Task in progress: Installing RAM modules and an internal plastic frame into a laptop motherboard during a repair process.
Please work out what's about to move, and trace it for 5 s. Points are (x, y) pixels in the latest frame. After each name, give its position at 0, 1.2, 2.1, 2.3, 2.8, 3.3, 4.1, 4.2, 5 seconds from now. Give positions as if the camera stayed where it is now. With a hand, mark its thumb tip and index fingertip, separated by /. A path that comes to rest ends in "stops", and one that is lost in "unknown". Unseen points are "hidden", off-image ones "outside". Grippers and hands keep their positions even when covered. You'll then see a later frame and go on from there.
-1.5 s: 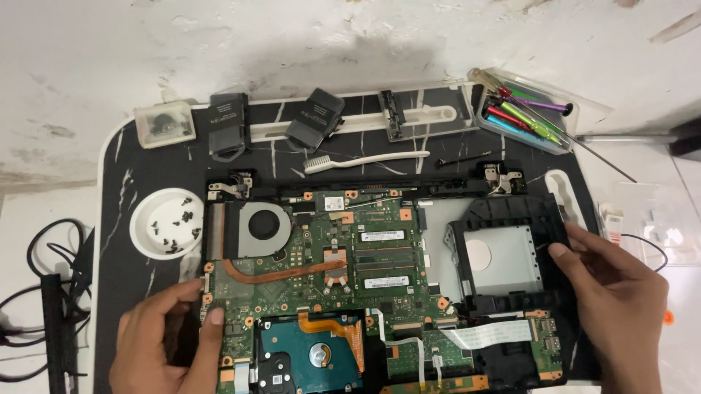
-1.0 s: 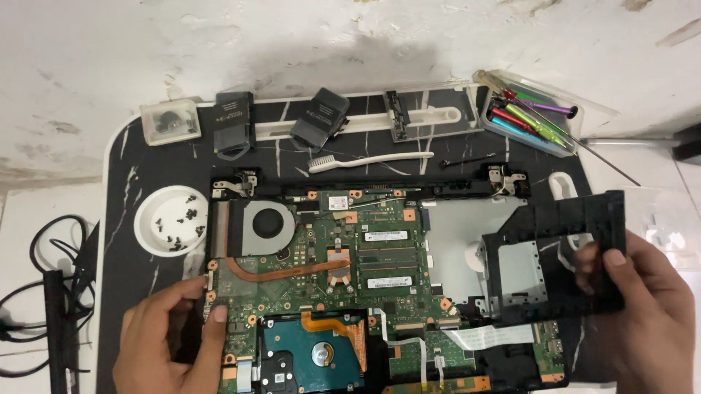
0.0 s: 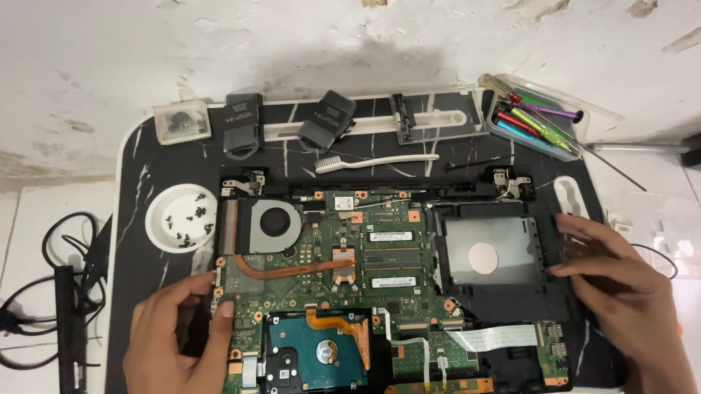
right hand: (573, 270)/(552, 268) (544, 284)/(564, 242) (541, 289)/(559, 246) (539, 288)/(557, 244) (530, 302)/(555, 246) (532, 297)/(559, 249) (545, 299)/(550, 257) (555, 296)/(554, 257) (550, 296)/(556, 258)

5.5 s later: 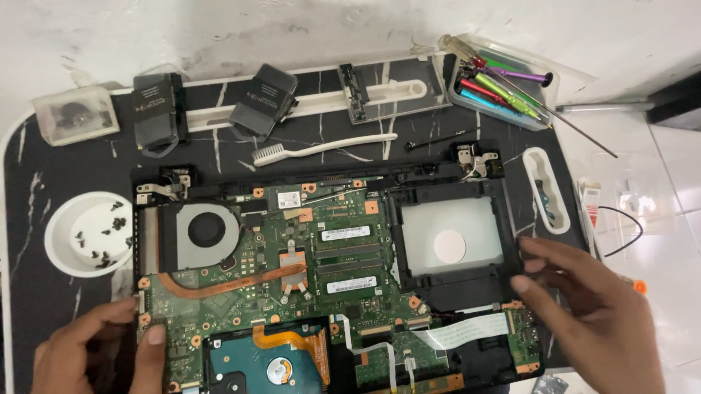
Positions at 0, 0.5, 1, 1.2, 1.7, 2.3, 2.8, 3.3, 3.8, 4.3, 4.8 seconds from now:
black plastic drive bay frame: (456, 242) (455, 241) (454, 241) (454, 241) (453, 241) (456, 239) (450, 221) (449, 225) stops
left hand: (168, 315)/(142, 301) (161, 316)/(134, 303) (158, 314)/(128, 303) (156, 317)/(129, 307) (156, 318)/(131, 306) (160, 316)/(133, 302) (162, 317)/(145, 307) (162, 312)/(139, 299) stops
right hand: (519, 283)/(522, 246) (554, 256)/(545, 225) (539, 277)/(533, 246) (540, 279)/(533, 249) (512, 287)/(515, 239) (488, 246)/(477, 215) (439, 207)/(430, 190) (444, 211)/(429, 193) (442, 208)/(433, 194) stops

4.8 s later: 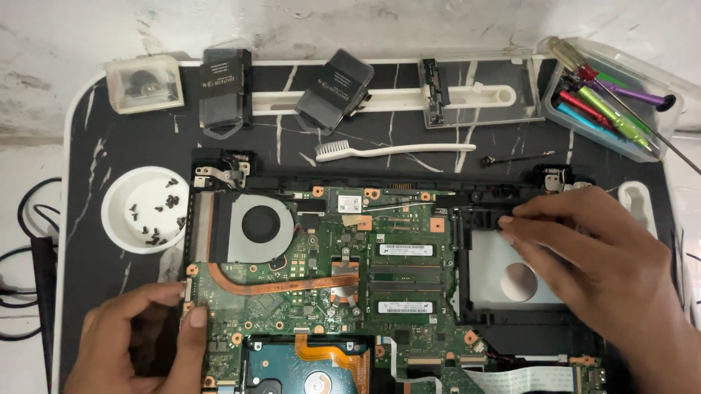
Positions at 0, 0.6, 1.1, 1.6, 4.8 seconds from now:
black plastic drive bay frame: (527, 273) (537, 275) (530, 281) (543, 296) (534, 290)
right hand: (519, 245)/(510, 232) (529, 239)/(522, 232) (506, 243)/(505, 232) (525, 265)/(527, 263) (589, 264)/(589, 215)

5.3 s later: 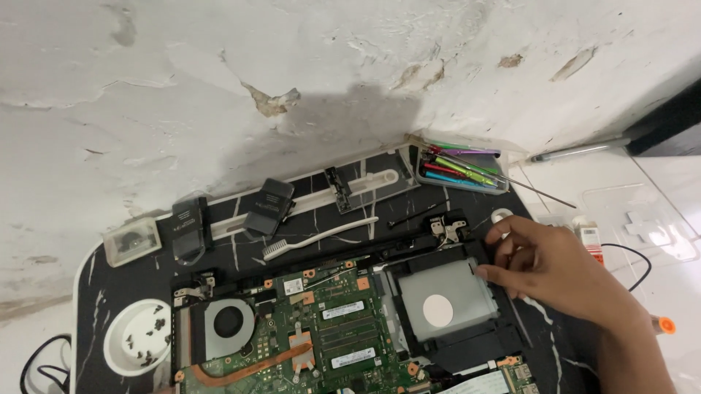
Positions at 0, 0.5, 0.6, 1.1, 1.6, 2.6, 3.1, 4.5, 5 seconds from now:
black plastic drive bay frame: (453, 303) (453, 295) (448, 294) (448, 293) (449, 293) (449, 293) (456, 287) (465, 283) (457, 288)
right hand: (479, 274)/(490, 254) (483, 257)/(493, 242) (479, 262)/(485, 247) (480, 276)/(490, 254) (480, 278)/(493, 254) (476, 278)/(505, 270) (481, 274)/(512, 266) (496, 270)/(518, 267) (482, 276)/(511, 271)

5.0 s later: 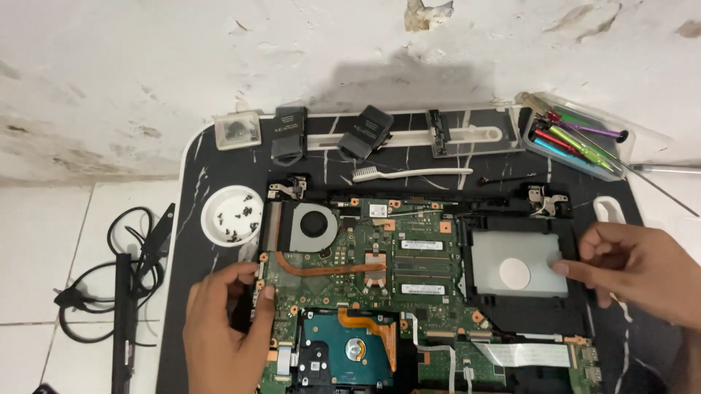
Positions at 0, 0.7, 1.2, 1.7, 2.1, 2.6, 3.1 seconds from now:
black plastic drive bay frame: (522, 271) (524, 270) (521, 268) (525, 271) (524, 271) (526, 267) (562, 263)
left hand: (267, 288)/(257, 267) (322, 245)/(287, 203) (305, 257)/(265, 219) (293, 268)/(271, 236) (295, 272)/(295, 247) (292, 272)/(297, 254) (290, 274)/(294, 254)
right hand: (557, 267)/(593, 270) (553, 257)/(583, 265) (559, 260)/(580, 283) (574, 265)/(586, 294) (564, 279)/(589, 292) (572, 271)/(591, 281) (594, 264)/(602, 272)

